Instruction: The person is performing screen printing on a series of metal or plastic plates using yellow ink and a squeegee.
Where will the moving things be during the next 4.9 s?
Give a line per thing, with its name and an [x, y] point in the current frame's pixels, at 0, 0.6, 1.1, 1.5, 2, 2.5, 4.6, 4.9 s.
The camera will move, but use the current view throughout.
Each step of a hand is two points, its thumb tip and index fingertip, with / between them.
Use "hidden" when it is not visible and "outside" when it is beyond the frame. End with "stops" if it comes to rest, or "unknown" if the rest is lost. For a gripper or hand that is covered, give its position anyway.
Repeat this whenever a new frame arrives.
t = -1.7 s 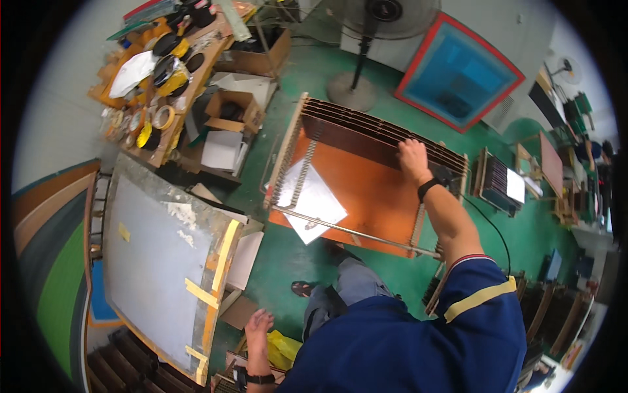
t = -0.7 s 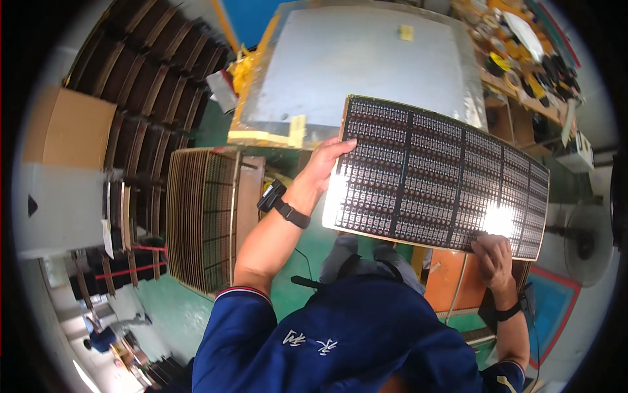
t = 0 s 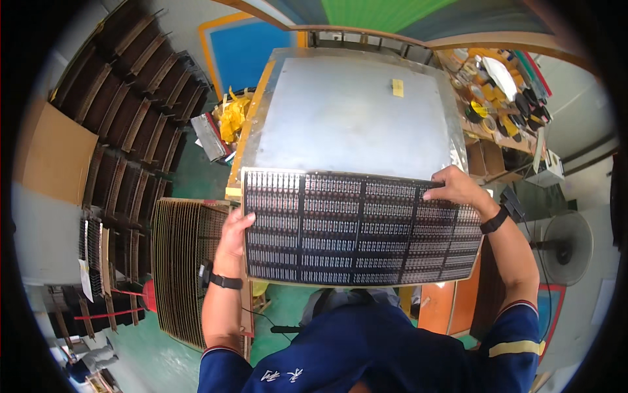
black patterned rectangular plate: [359, 229] [360, 117] [364, 130] [357, 134] [357, 134] [356, 133] hidden hidden
orange-framed printing screen with yellow mesh: [392, 14] hidden hidden hidden hidden hidden [346, 142] [347, 141]
left hand: [249, 213]/[256, 198] [299, 217]/[299, 211] [327, 223]/[328, 206] [329, 226]/[326, 204] [328, 226]/[323, 204] [329, 227]/[324, 206] [285, 255]/[275, 231] [287, 255]/[287, 249]
right hand: [425, 197]/[439, 186] [390, 122]/[390, 134] [398, 129]/[396, 134] [398, 141]/[394, 145] [396, 142]/[395, 148] [394, 142]/[395, 145] [494, 175]/[504, 147] [414, 97]/[419, 86]

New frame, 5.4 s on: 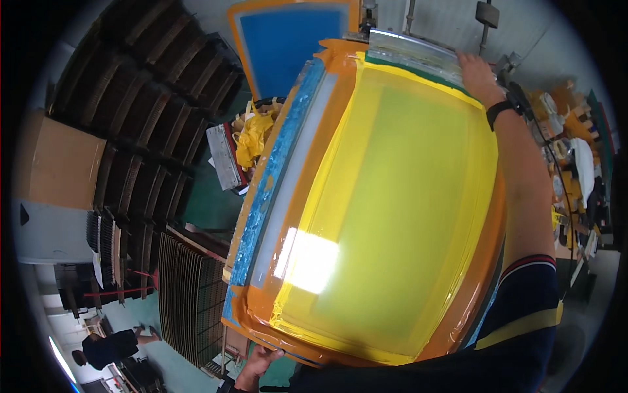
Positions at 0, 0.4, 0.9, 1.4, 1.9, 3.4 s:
orange-framed printing screen with yellow mesh: [383, 206] [389, 205] [389, 214] [392, 194] stops
aluminium squeegee with green blade: [424, 57] [435, 69] [427, 174] [312, 392] outside [339, 227]
left hand: [282, 352]/[278, 338] [280, 358]/[276, 339] [283, 349]/[282, 341] [288, 337]/[290, 335] [273, 353]/[278, 347] [274, 205]/[286, 196]
right hand: [465, 76]/[459, 52] [478, 88]/[475, 78] [467, 178]/[462, 164] [378, 352]/[372, 344] [376, 373]/[371, 366] [431, 261]/[431, 249]

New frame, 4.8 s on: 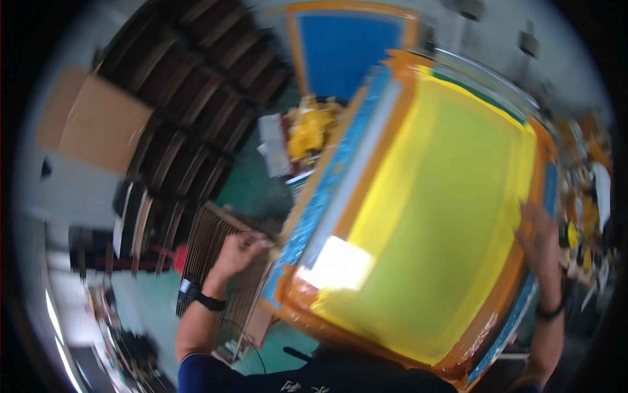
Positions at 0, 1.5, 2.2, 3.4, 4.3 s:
black patterned rectangular plate: hidden [453, 229] [412, 253] [216, 314] [224, 307]
orange-framed printing screen with yellow mesh: [427, 216] hidden [516, 25] stops
left hand: [264, 241]/[265, 239] [353, 256]/[356, 251] [290, 250]/[318, 248] [207, 360]/[202, 358] [200, 358]/[204, 354]
right hand: [523, 232]/[525, 206] [554, 328]/[558, 313] [415, 342]/[407, 338] [246, 242]/[230, 215] [265, 238]/[243, 220]

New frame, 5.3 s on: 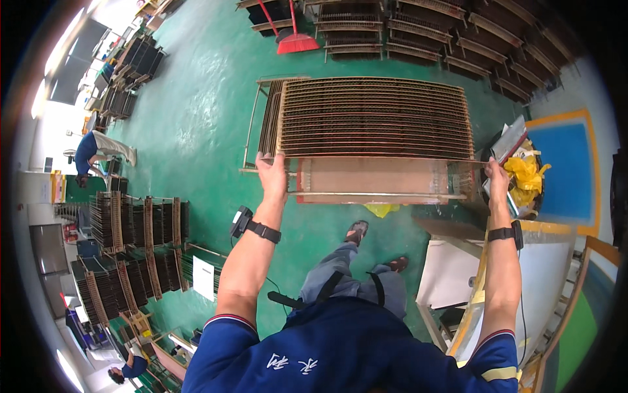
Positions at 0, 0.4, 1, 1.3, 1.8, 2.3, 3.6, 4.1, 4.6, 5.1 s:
black patterned rectangular plate: hidden hidden outside outside outside outside [506, 323] [509, 321] [510, 324] [518, 326]
left hand: [282, 153]/[261, 152] [293, 187]/[284, 176] [394, 265]/[397, 258] [388, 322]/[391, 316] [388, 371]/[391, 365] outside [437, 323]/[450, 319] [448, 320]/[468, 319] [447, 314]/[467, 312] [450, 314]/[468, 311]
right hand: [491, 159]/[485, 163] [493, 192]/[497, 184] outside outside outside outside [486, 358]/[483, 353] [482, 348]/[478, 344] [482, 349]/[478, 343] [483, 339]/[493, 345]

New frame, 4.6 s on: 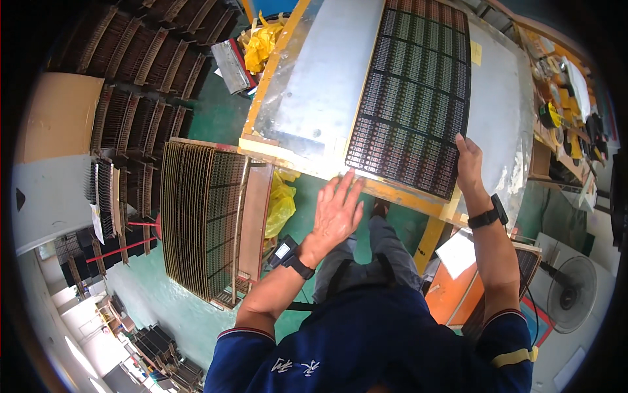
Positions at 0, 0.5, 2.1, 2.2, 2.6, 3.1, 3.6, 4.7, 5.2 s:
black patterned rectangular plate: [415, 96] [416, 86] [427, 131] [427, 131] hidden hidden hidden hidden hidden
orange-framed printing screen with yellow mesh: hidden hidden hidden outside [399, 99] [396, 74] [401, 65] [409, 99] [417, 116]
aluminium squeegee with green blade: hidden hidden hidden hidden outside outside outside [425, 137] [379, 240]
left hand: [359, 205]/[361, 180] [358, 203]/[360, 178] [318, 220]/[312, 193] [318, 232]/[315, 203] [304, 225]/[308, 217] [305, 243]/[304, 234] [305, 244]/[300, 229] [303, 225]/[305, 223] [299, 233]/[297, 220]
right hand: [458, 135]/[450, 139] [441, 135]/[462, 113] unknown

